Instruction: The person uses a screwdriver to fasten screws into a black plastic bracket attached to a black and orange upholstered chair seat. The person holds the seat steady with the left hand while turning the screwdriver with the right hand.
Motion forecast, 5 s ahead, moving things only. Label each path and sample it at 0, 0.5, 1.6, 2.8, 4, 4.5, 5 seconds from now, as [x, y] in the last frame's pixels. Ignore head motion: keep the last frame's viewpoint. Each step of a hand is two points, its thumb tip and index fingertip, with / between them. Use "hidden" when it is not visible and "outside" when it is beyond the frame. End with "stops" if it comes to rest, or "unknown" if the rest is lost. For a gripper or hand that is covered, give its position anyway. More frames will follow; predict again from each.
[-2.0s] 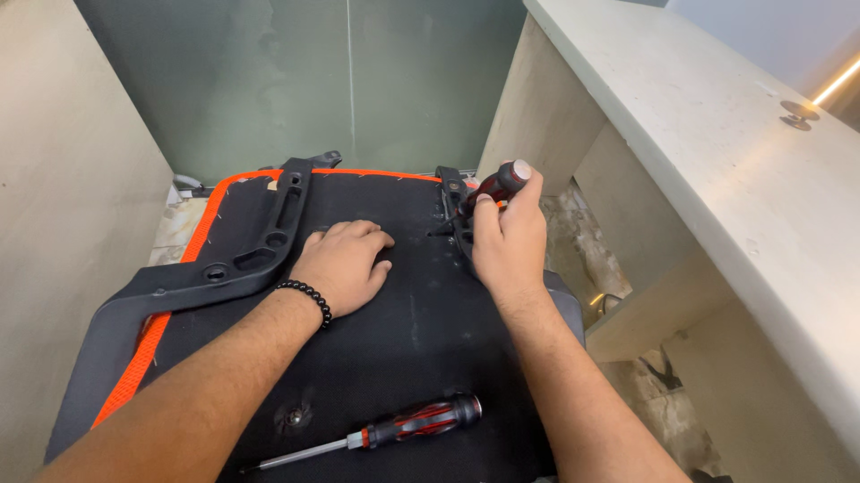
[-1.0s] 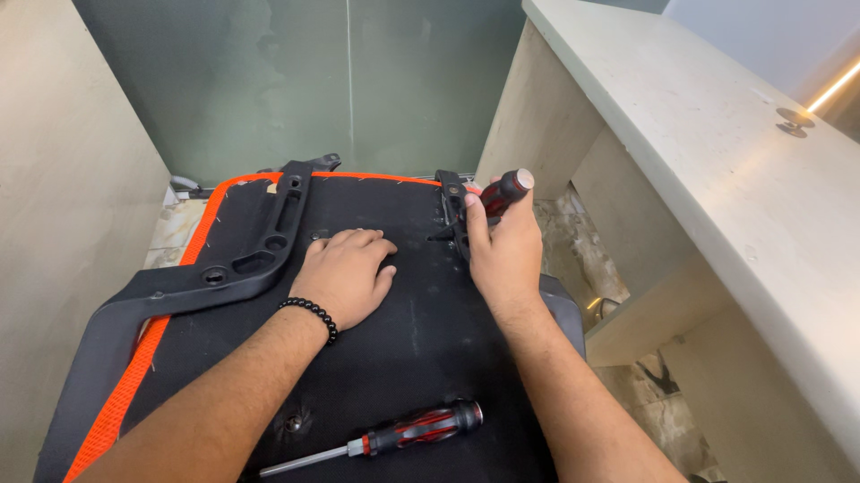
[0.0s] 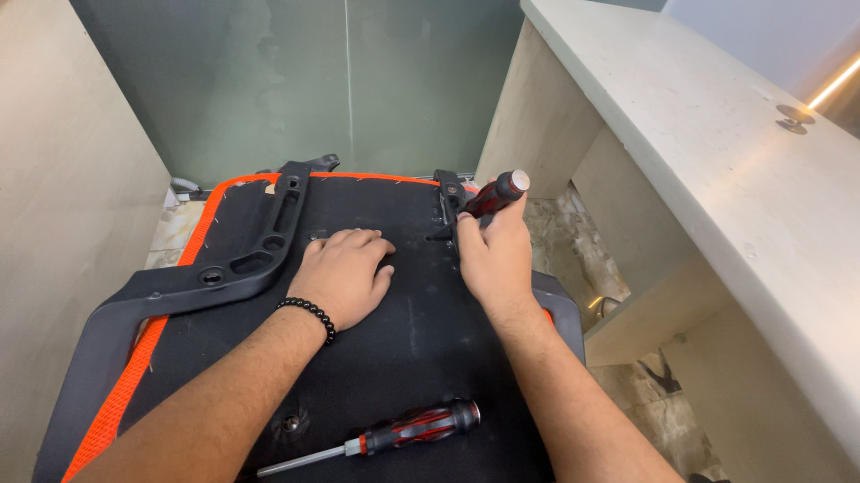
right hand: [465, 212]/[497, 180] [465, 214]/[479, 181] [474, 204]/[495, 195] [472, 211]/[493, 192] stops

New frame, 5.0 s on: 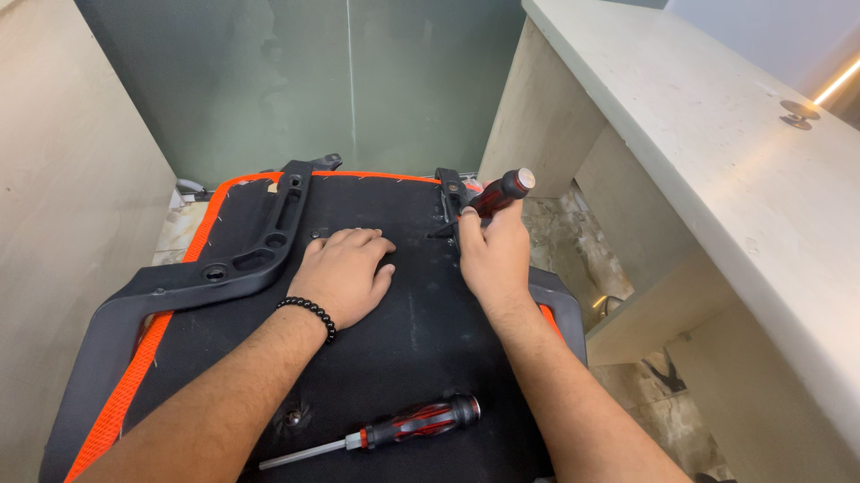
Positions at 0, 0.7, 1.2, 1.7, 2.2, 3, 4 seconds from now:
red and black screwdriver: [490, 199] [505, 207] [505, 207] [505, 209] [505, 208] [479, 211] [464, 206]
left hand: [389, 270]/[387, 250] [388, 270]/[388, 250] [389, 270]/[389, 250] [389, 271]/[388, 251] [389, 270]/[388, 250] [394, 270]/[388, 250] [391, 272]/[386, 268]
right hand: [469, 211]/[488, 188] [483, 208]/[505, 203] [482, 208]/[504, 202] [486, 209]/[508, 202] [483, 207]/[508, 193] [457, 203]/[467, 199] [451, 215]/[472, 185]

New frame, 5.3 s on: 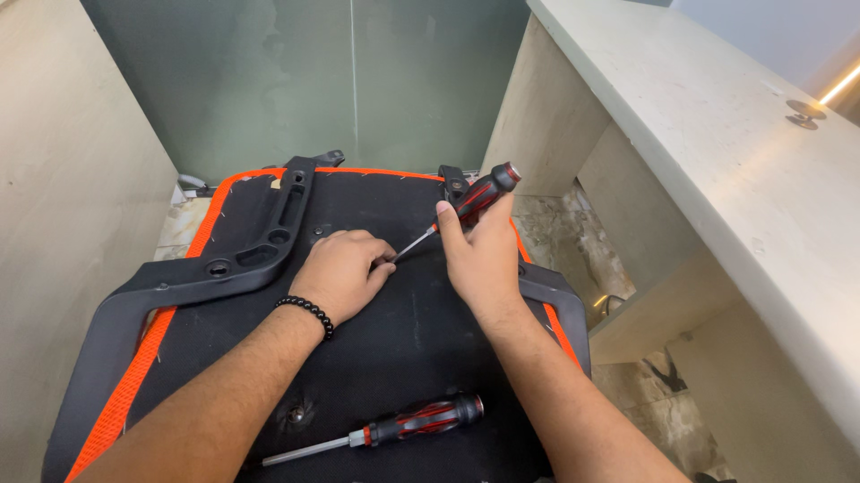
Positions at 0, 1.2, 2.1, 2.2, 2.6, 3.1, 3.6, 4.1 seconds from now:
right hand: [445, 203]/[477, 186] [440, 207]/[472, 181] [453, 210]/[468, 174] [439, 211]/[465, 179] [449, 211]/[467, 177] [451, 214]/[469, 171] [446, 216]/[470, 169] [446, 217]/[468, 163]

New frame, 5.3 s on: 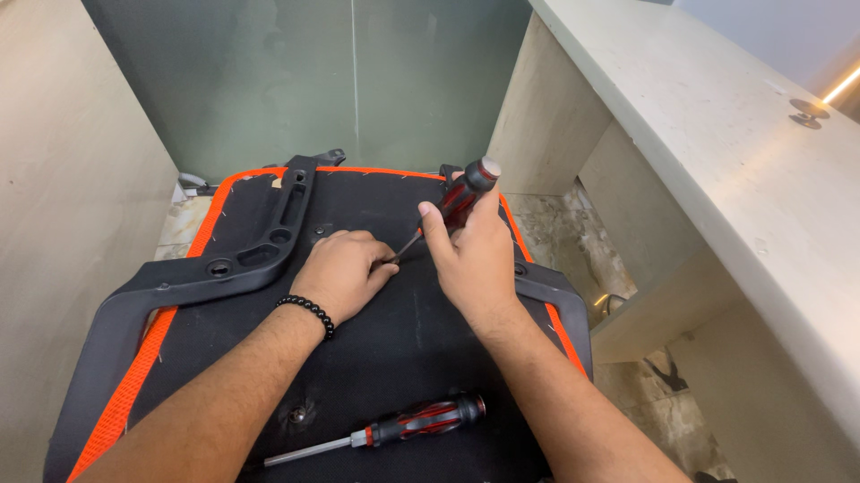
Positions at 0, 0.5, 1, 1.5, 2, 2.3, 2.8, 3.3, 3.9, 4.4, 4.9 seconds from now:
right hand: [429, 213]/[465, 182] [432, 216]/[458, 183] [446, 213]/[462, 162] [440, 215]/[454, 164] [429, 217]/[453, 164] [416, 213]/[454, 176] [430, 211]/[464, 175] [427, 205]/[464, 173] [434, 211]/[471, 175] stops

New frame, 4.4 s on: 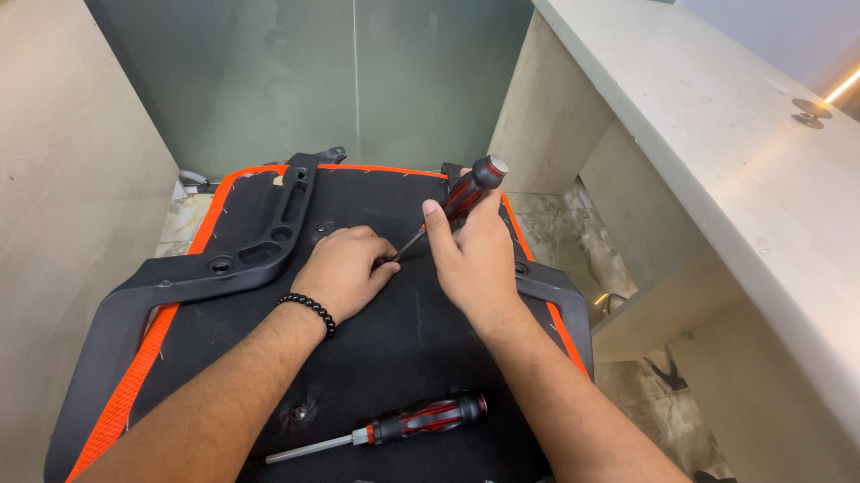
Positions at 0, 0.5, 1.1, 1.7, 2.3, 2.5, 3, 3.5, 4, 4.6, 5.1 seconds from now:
right hand: [433, 210]/[470, 176] [444, 205]/[470, 177] [438, 214]/[464, 176] [446, 213]/[454, 170] [440, 209]/[455, 175] [435, 204]/[461, 185] [433, 203]/[465, 187] [432, 211]/[460, 180] [426, 213]/[453, 180] [445, 215]/[456, 167] [444, 210]/[460, 169]

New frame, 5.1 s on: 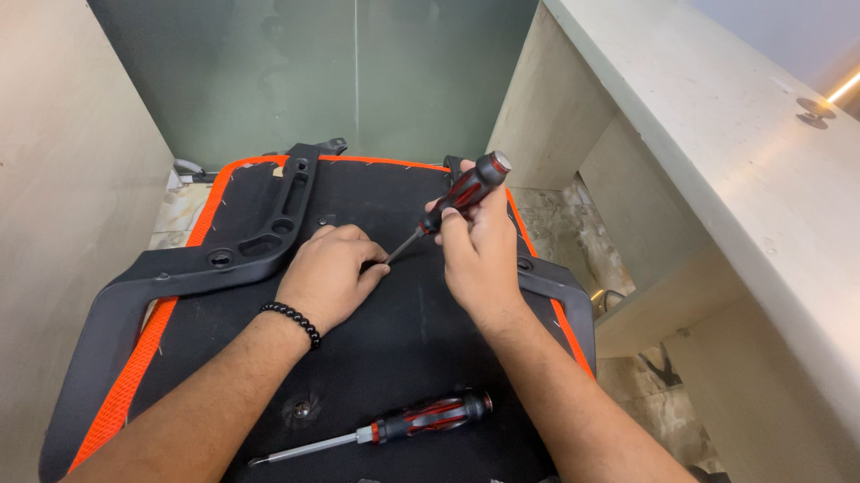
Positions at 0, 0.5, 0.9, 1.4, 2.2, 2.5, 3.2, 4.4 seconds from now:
red and black screwdriver: [460, 196] [448, 188] [438, 184] [455, 198] [460, 200] [458, 205] [454, 201] [447, 206]
right hand: [450, 205]/[465, 163] [433, 195]/[455, 158] [429, 187]/[439, 154] [441, 207]/[458, 173] [443, 205]/[463, 168] [428, 208]/[457, 186] [438, 213]/[455, 166] [424, 215]/[457, 182]

